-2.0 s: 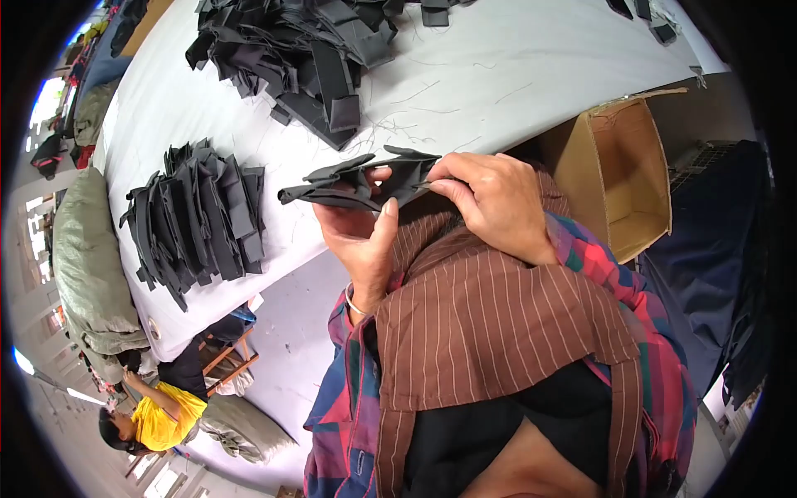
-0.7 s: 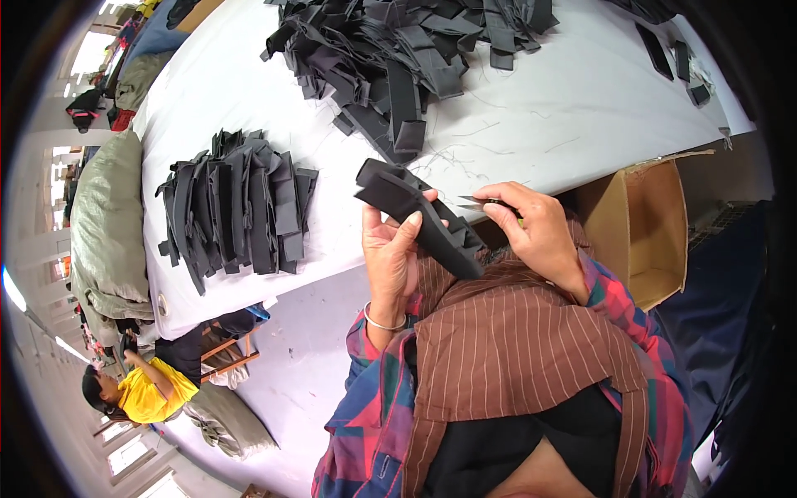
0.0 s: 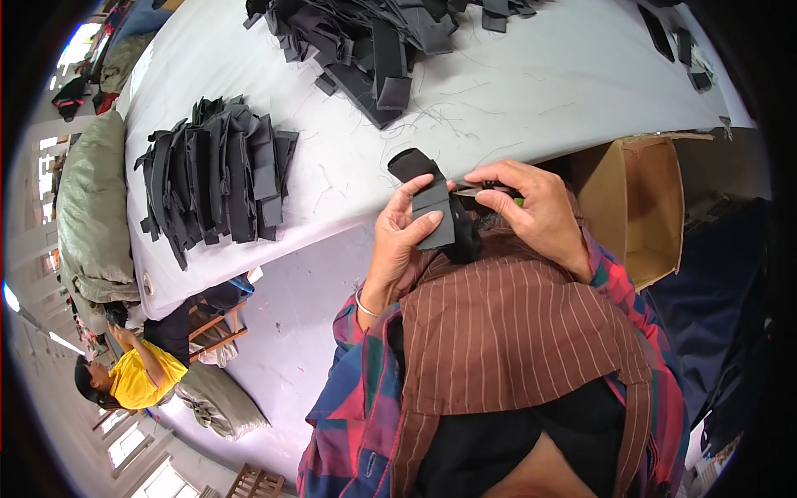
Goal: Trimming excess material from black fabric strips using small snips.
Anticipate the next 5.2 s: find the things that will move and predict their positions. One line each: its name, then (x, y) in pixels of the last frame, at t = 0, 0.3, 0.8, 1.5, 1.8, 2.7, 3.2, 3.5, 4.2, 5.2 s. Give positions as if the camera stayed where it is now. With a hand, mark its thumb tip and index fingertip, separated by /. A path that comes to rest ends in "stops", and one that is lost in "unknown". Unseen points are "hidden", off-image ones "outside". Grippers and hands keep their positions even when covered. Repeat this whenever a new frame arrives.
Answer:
small thread snips: (483, 190) (484, 203) (484, 206) (470, 215) (486, 205) (480, 128) (477, 137) (467, 161) (476, 216) (500, 148)
black fabric strip: (432, 207) (433, 208) (437, 215) (438, 220) (441, 215) (465, 188) (466, 187) (465, 215) (466, 232) (482, 196)
left hand: (440, 214)/(430, 178) (441, 220)/(430, 179) (446, 229)/(439, 185) (445, 234)/(441, 187) (448, 233)/(444, 184) (449, 183)/(463, 196) (452, 193)/(458, 188) (447, 184)/(448, 203) (454, 193)/(447, 223) (478, 198)/(481, 189)
right hand: (482, 193)/(477, 176) (485, 208)/(481, 199) (485, 211)/(482, 198) (478, 218)/(477, 207) (481, 204)/(474, 194) (462, 140)/(460, 139) (456, 149)/(454, 149) (451, 176)/(452, 176) (489, 220)/(477, 205) (479, 164)/(483, 165)

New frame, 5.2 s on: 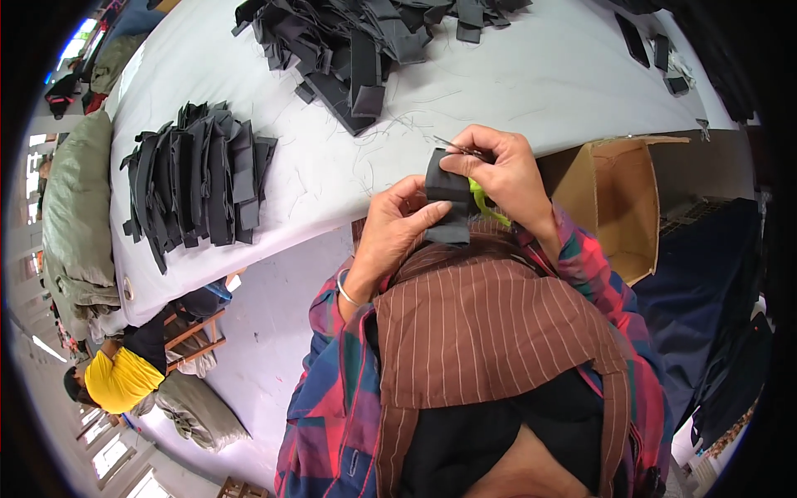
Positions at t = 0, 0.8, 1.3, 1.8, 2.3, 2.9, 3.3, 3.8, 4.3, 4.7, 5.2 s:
small thread snips: (466, 151) (472, 192) (452, 172) (448, 180) (467, 173) (428, 195) (444, 172) (433, 216) (453, 167) (441, 170) (433, 174)
black fabric strip: (448, 197) (415, 200) (418, 203) (416, 206) (390, 160) (392, 157) (412, 176) (396, 162) (397, 165) (404, 164) (411, 159)
left hand: (446, 199)/(449, 191) (401, 172)/(410, 165) (402, 177)/(406, 165) (400, 179)/(407, 167) (388, 196)/(379, 194) (406, 197)/(372, 179) (408, 205)/(386, 171) (393, 185)/(401, 165) (402, 189)/(401, 167) (410, 192)/(409, 169) (420, 198)/(419, 177)
right hand: (445, 166)/(449, 167) (465, 201)/(454, 176) (467, 181)/(459, 165) (467, 181)/(456, 168) (462, 178)/(454, 165) (429, 198)/(428, 186) (422, 187)/(424, 179) (445, 209)/(432, 203) (446, 174)/(441, 164) (442, 175)/(444, 163) (434, 179)/(435, 165)

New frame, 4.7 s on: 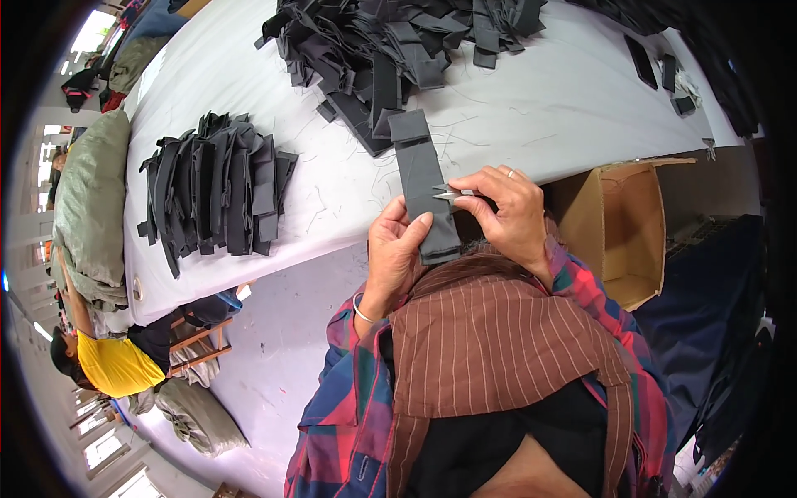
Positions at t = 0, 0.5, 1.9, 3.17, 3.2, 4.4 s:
small thread snips: (458, 194) (450, 197) (429, 125) (435, 207) stops
black fabric strip: (422, 187) (429, 183) (436, 223) (432, 224) (432, 224) (438, 223)
left hand: (428, 215)/(427, 192) (437, 221)/(436, 200) (418, 174)/(406, 174) (398, 168)/(408, 179) (400, 168)/(409, 182) (405, 164)/(420, 188)
right hand: (458, 199)/(461, 187) (451, 202)/(452, 189) (410, 143)/(409, 151) (438, 214)/(441, 202) (435, 214)/(441, 202) (443, 211)/(443, 196)

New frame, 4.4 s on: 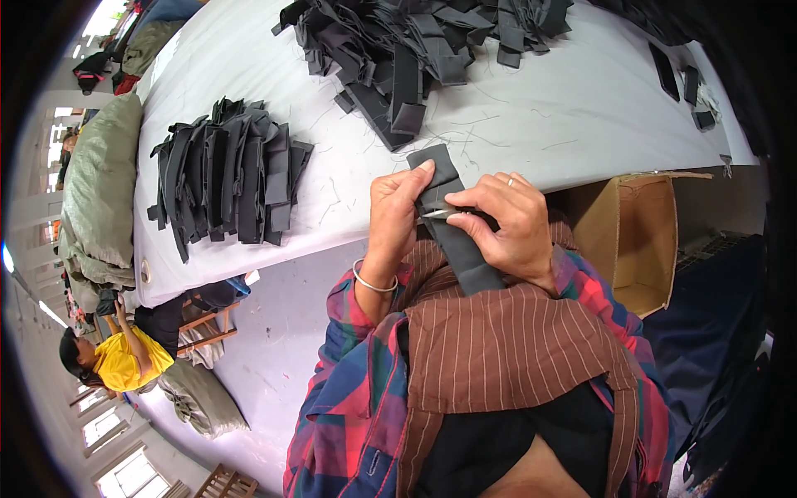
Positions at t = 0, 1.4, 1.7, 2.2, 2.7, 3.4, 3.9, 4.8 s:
small thread snips: (451, 213) (478, 181) (467, 194) (467, 185) (456, 197) (454, 200) (448, 203) (442, 199)
black fabric strip: (453, 224) (454, 210) (435, 206) (416, 186) (424, 190) (425, 192) (424, 192) (419, 192)
left hand: (424, 162)/(437, 187) (444, 211)/(450, 181) (429, 192)/(424, 176) (421, 176)/(407, 162) (427, 181)/(415, 166) (427, 186)/(417, 169) (424, 188)/(414, 169) (419, 182)/(409, 165)
right hand: (460, 213)/(461, 198) (465, 200)/(453, 182) (450, 212)/(440, 185) (454, 197)/(457, 173) (463, 200)/(461, 193) (464, 199)/(459, 196) (450, 206)/(453, 198) (447, 203)/(448, 194)

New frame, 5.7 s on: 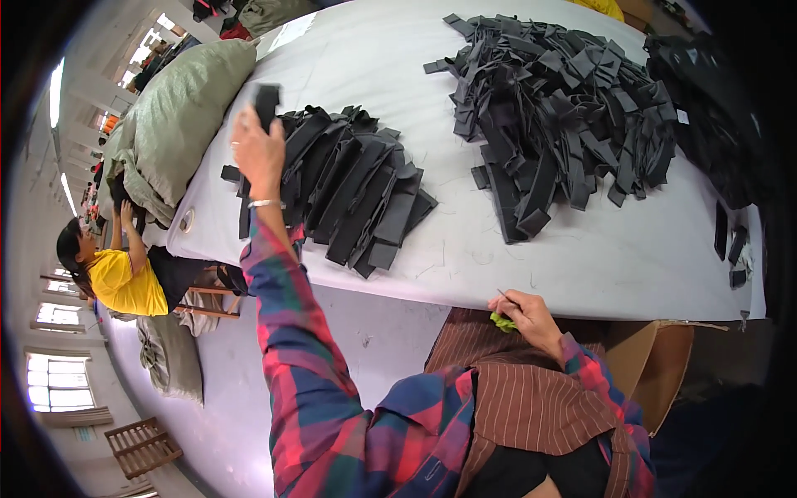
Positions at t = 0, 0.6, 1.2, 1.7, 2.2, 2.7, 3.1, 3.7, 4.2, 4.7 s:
small thread snips: (512, 303) (527, 297) (559, 312) (572, 314) (580, 298) (540, 246) (518, 231) (540, 233) (500, 281) (520, 310)
black fabric strip: (265, 118) (268, 159) stops
black fabric strip: hidden hidden (532, 224) (527, 273) (485, 280) (481, 285) (483, 278) (478, 289) (470, 303) (493, 333)
black fabric strip: hidden hidden hidden (524, 212) (502, 230) (499, 233) (496, 230) (504, 228) stops
left hand: (282, 122)/(254, 106) (482, 157)/(485, 148) (556, 212)/(552, 188) (534, 281)/(542, 248) (506, 267)/(487, 252) (487, 263)/(486, 234) (483, 260)/(494, 236) (476, 284)/(485, 252) (465, 289)/(474, 264) (489, 319)/(500, 295)
right hand: (500, 302)/(495, 308) (516, 297)/(508, 308) (549, 310)/(538, 323) (562, 311)/(552, 316) (574, 305)/(575, 287) (539, 252)/(542, 238) (520, 235)/(521, 223) (535, 236)/(536, 225) (503, 285)/(501, 274) (523, 315)/(524, 304)

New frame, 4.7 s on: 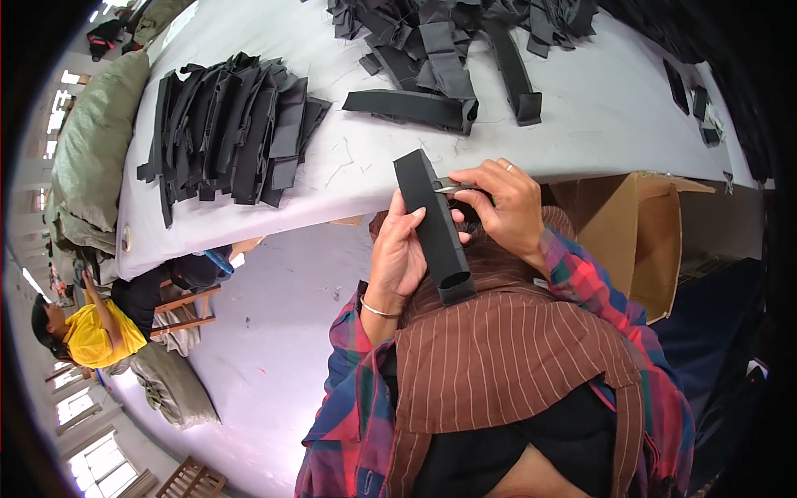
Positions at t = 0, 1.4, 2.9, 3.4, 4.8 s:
small thread snips: (456, 187) (456, 221) (478, 169) (507, 136) (457, 166)
black fabric strip: (433, 224) (448, 257) (441, 251) (467, 221) (429, 153)
left hand: (420, 208)/(426, 178) (441, 239)/(440, 202) (444, 249)/(452, 183) (467, 208)/(477, 161) (436, 197)/(440, 178)
right hand: (463, 192)/(457, 177) (458, 226)/(461, 212) (486, 177)/(476, 161) (471, 157)/(479, 151) (455, 168)/(455, 160)

